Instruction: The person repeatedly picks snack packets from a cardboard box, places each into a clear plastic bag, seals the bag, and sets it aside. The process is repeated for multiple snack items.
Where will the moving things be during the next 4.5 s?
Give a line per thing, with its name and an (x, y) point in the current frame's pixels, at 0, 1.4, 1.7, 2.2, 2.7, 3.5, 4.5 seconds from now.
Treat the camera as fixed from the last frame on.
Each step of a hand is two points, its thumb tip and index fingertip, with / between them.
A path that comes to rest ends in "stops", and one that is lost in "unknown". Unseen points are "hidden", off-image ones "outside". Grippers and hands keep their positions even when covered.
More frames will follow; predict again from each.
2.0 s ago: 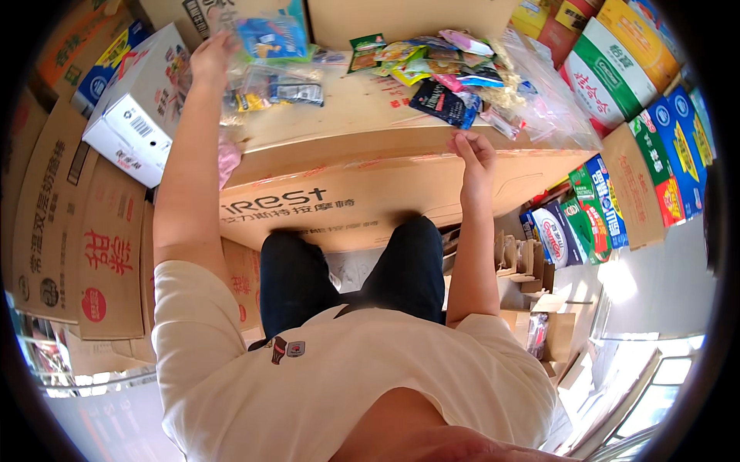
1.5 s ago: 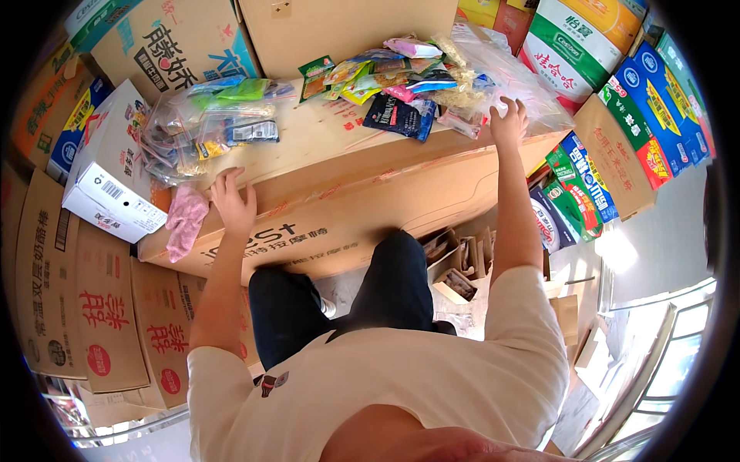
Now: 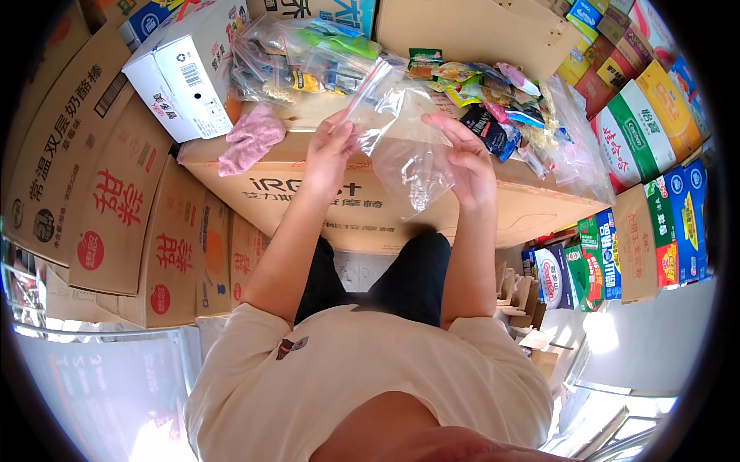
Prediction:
clear zip bag with red strip: (402, 141) (407, 185) (404, 185) (397, 187) (401, 189) (391, 191) (370, 179)
left hand: (348, 122)/(350, 112) (380, 174)/(384, 167) (380, 174)/(382, 164) (377, 181)/(383, 167) (379, 182)/(385, 171) (371, 179)/(369, 175) (342, 172)/(345, 162)
right hand: (452, 157)/(437, 123) (412, 170)/(412, 162) (410, 170)/(410, 162) (408, 173)/(408, 169) (408, 173)/(407, 167) (400, 192)/(399, 172) (422, 113)/(426, 108)

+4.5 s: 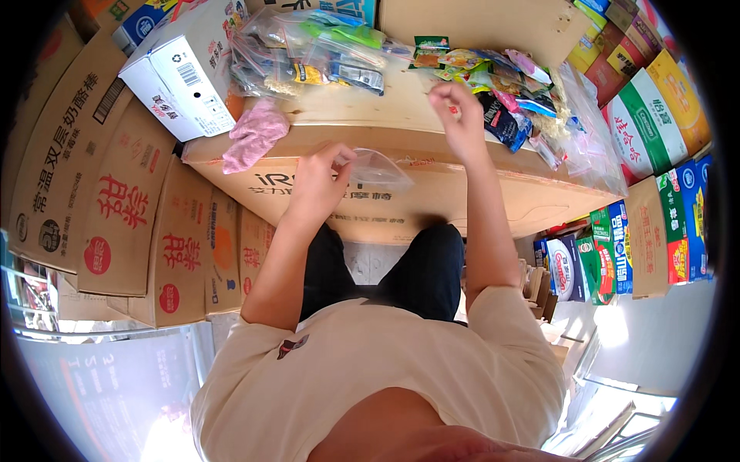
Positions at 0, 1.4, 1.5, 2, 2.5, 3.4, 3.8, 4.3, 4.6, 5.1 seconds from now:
clear zip bag with red strip: (377, 172) (371, 180) (370, 182) (369, 181) (389, 169) (376, 155) (371, 155) (384, 165) (393, 173) (396, 174)
green and orange snack packet: (429, 52) (416, 104) (416, 105) (416, 102) (394, 58) (375, 141) (371, 162) (391, 171) (404, 177) (404, 179)
left hand: (348, 166)/(350, 156) (340, 181)/(347, 159) (340, 182)/(346, 160) (337, 182)/(341, 160) (354, 167)/(357, 144) (356, 153)/(347, 129) (353, 148)/(349, 123) (352, 151)/(344, 135) (393, 153)/(385, 137) (398, 149)/(392, 146)
right hand: (430, 102)/(433, 97) (418, 118)/(444, 119) (416, 115)/(440, 112) (424, 82)/(433, 75) (441, 40)/(447, 37) (407, 124)/(412, 117) (401, 160)/(406, 126) (423, 132)/(423, 131) (412, 141)/(409, 138) (411, 144)/(410, 143)

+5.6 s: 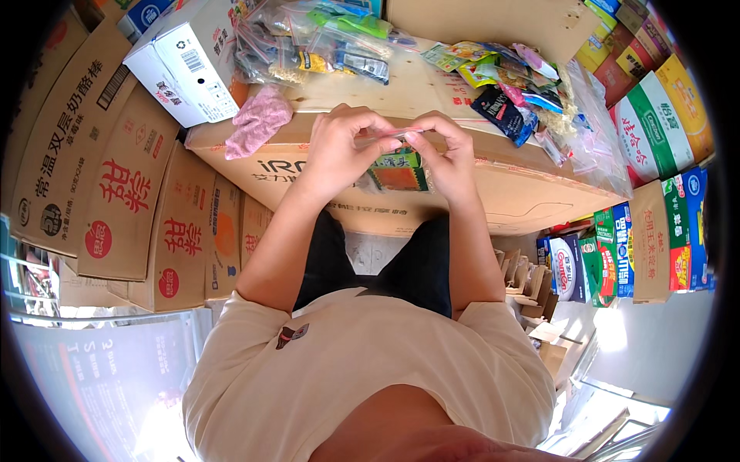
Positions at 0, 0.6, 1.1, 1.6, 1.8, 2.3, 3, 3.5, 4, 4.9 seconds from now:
clear zip bag with red strip: (391, 163) (390, 164) (394, 160) (385, 165) (373, 173) (369, 175) (372, 174) (373, 178) (372, 177) (389, 161)
green and orange snack packet: (398, 165) (396, 166) (400, 165) (388, 168) (375, 176) (375, 177) (376, 175) (377, 179) (375, 179) (392, 167)
left hand: (389, 139)/(386, 135) (382, 142)/(379, 140) (372, 136)/(366, 128) (365, 133)/(359, 131) (369, 137)/(361, 138) (370, 143)/(361, 142) (366, 143)/(361, 143) (368, 151)/(360, 150) (364, 155)/(357, 155) (384, 129)/(378, 127)
right hand: (409, 135)/(409, 132) (407, 135)/(410, 134) (422, 133)/(424, 133) (431, 140)/(439, 129) (399, 146)/(408, 133) (386, 142)/(393, 139) (392, 147)/(397, 144) (389, 149)/(395, 146) (388, 152)/(395, 151) (440, 144)/(444, 129)

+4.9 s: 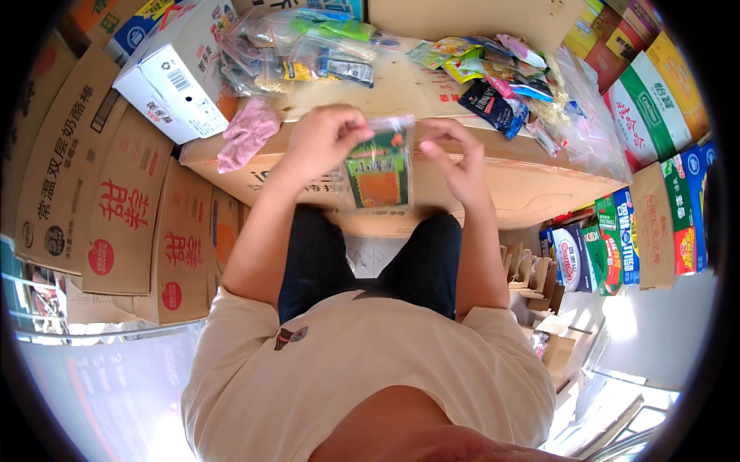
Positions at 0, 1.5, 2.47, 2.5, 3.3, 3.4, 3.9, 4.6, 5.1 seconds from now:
clear zip bag with red strip: hidden hidden (583, 78) (578, 73) (383, 115) (391, 121) (391, 135) (397, 120) (389, 123)
left hand: (367, 133)/(361, 131) (345, 118)/(343, 108) (348, 119)/(346, 110) (349, 120)/(346, 110) (365, 112)/(369, 106) (366, 120)/(369, 114) (364, 133)/(367, 126) (362, 116)/(364, 103) (377, 131)/(380, 106)
right hand: (423, 143)/(426, 128) (574, 113)/(574, 89) (600, 85)/(601, 84) (595, 80)/(596, 79) (423, 134)/(444, 103) (427, 110)/(433, 92) (419, 130)/(418, 128) (434, 111)/(426, 103) (411, 124)/(411, 107)

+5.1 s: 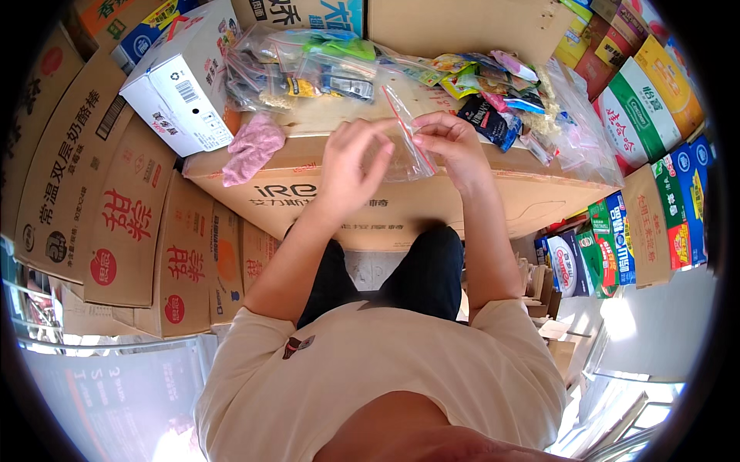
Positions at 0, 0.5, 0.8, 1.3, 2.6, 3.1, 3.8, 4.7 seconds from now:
clear zip bag with red strip: (395, 139) (393, 144) (395, 137) (393, 132) (360, 120) (368, 123) (367, 120) (411, 121)
green and orange snack packet: hidden hidden hidden hidden (446, 98) (432, 128) (435, 111) (397, 33)
left hand: (386, 146)/(389, 122) (390, 150)/(386, 142) (391, 150)/(375, 135) (388, 161)/(377, 111) (331, 147)/(336, 134) (330, 143)/(339, 129) (321, 134)/(335, 116) (365, 113)/(377, 98)
right hand: (416, 139)/(415, 124) (409, 144)/(410, 129) (423, 141)/(427, 127) (416, 147)/(425, 136) (456, 131)/(454, 130) (455, 126)/(462, 130) (459, 97)/(460, 96) (461, 7)/(447, 5)

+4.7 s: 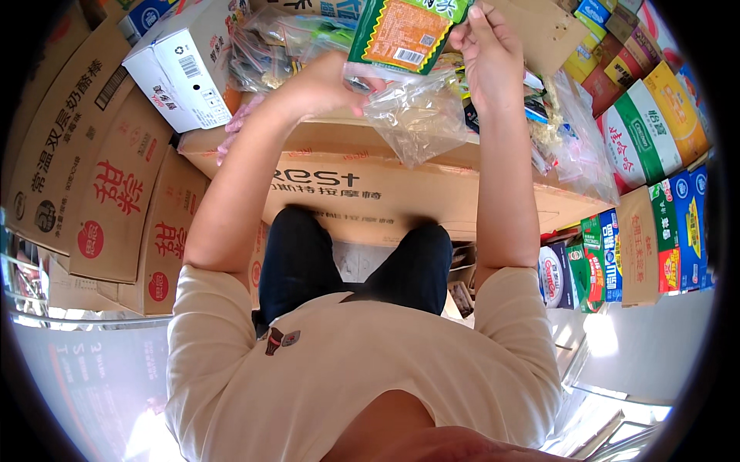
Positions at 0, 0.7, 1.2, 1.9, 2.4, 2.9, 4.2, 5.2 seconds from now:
clear zip bag with red strip: (413, 115) (398, 119) (375, 117) (389, 107) (396, 109) (390, 99) (404, 96) (386, 120)
green and orange snack packet: (408, 25) (424, 43) (419, 55) (396, 42) (382, 42) (376, 43) (393, 79) (383, 128)
left hand: (367, 102)/(381, 89) (369, 104)/(374, 88) (372, 98)/(377, 79) (365, 73)/(369, 66) (362, 75)/(364, 65) (363, 64)/(355, 61) (365, 77)/(369, 44) (379, 101)/(378, 82)
right hand: (476, 7)/(463, 4) (470, 39)/(461, 38) (459, 60)/(452, 62) (442, 86)/(441, 80) (439, 74)/(440, 75) (437, 65)/(439, 68) (451, 59)/(450, 62) (411, 78)/(410, 83)

